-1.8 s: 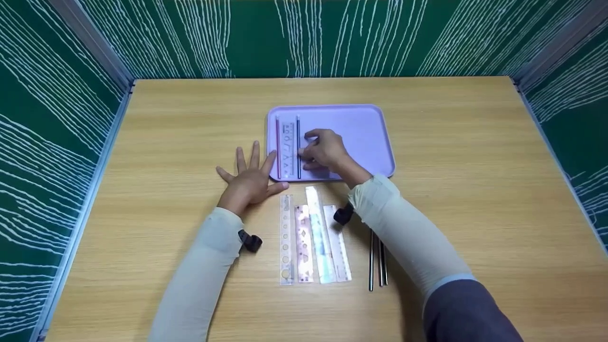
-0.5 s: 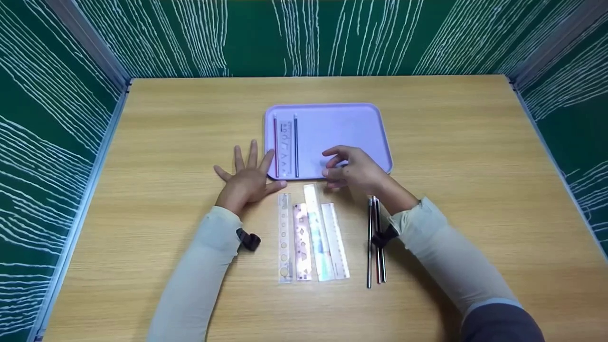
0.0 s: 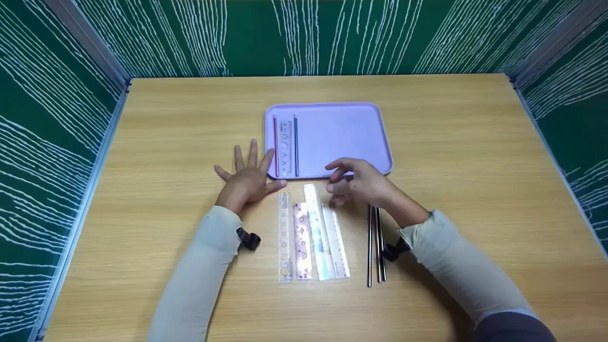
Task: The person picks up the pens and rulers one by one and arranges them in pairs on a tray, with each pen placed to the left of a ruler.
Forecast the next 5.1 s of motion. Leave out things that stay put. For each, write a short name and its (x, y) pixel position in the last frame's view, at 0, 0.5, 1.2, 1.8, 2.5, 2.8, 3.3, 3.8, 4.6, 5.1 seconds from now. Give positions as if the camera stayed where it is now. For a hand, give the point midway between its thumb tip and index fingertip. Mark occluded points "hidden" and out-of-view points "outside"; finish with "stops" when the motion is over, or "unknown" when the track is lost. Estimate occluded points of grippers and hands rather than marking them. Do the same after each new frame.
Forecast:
clear plastic ruler: (335, 240) (335, 240) (335, 240) (336, 241) (336, 246) (334, 247) (336, 239) (339, 231) (338, 212) (335, 195)
right hand: (338, 179) (342, 198) (345, 212) (347, 217) (347, 217) (346, 216) (348, 207) (345, 197) (350, 188) (348, 179)

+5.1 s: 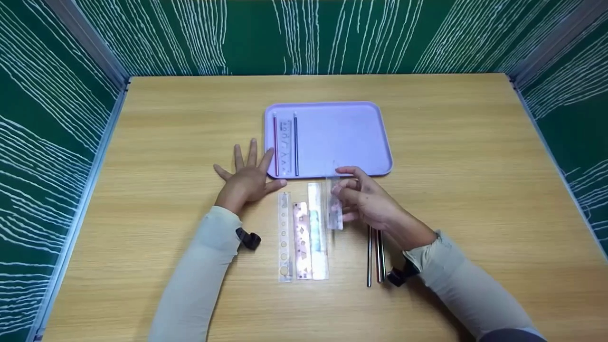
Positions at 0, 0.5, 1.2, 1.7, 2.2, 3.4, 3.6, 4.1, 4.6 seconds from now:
clear plastic ruler: (334, 195) (330, 189) (325, 173) (321, 160) (316, 149) (308, 148) (307, 147) stops
right hand: (347, 179) (343, 179) (338, 165) (334, 153) (330, 142) (320, 137) stops

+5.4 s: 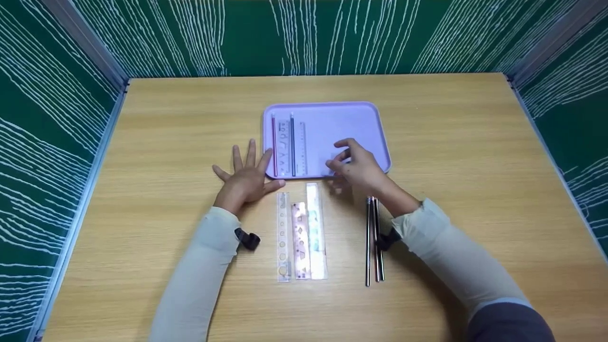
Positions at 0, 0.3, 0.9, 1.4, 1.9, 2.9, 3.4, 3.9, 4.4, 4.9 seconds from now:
dark striped pencil: (379, 236) (379, 236) (379, 236) (379, 236) (379, 236) (377, 241) (384, 229) (379, 212) (363, 201) (348, 188)
right hand: (342, 153) (360, 156) (385, 173) (391, 186) (387, 200) (386, 206) (392, 201) (386, 187) (375, 178) (361, 170)

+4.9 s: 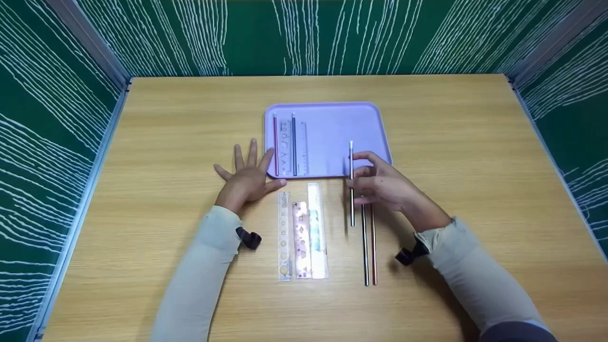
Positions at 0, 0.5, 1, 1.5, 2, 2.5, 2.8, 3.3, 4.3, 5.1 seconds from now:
dark striped pencil: (351, 183) (341, 172) (333, 162) (328, 155) (323, 150) (317, 146) (315, 143) (314, 141) stops
right hand: (362, 169) (351, 158) (342, 150) (338, 143) (333, 138) (327, 134) (326, 130) (323, 129) (320, 135) (322, 139)

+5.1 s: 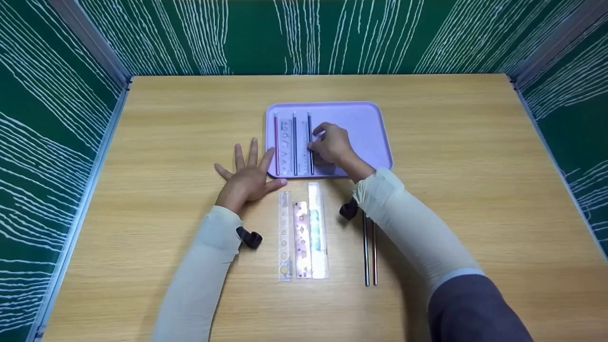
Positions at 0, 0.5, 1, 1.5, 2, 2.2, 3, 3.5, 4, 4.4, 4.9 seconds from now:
right hand: (323, 138) (327, 141) (331, 146) (337, 164) (332, 181) (332, 182) (328, 193) (329, 197) (332, 197) (330, 193) (330, 188)

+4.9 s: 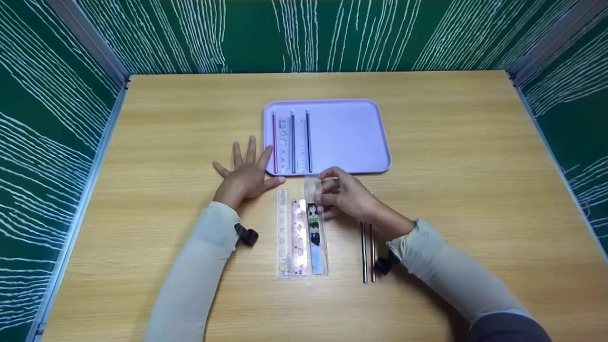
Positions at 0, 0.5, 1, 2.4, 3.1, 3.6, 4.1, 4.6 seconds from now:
blue cartoon ruler in sleeve: (315, 225) (318, 220) (317, 208) (322, 174) (319, 150) (322, 140) stops
right hand: (329, 187) (331, 180) (330, 184) (339, 154) (336, 131) (341, 125) stops

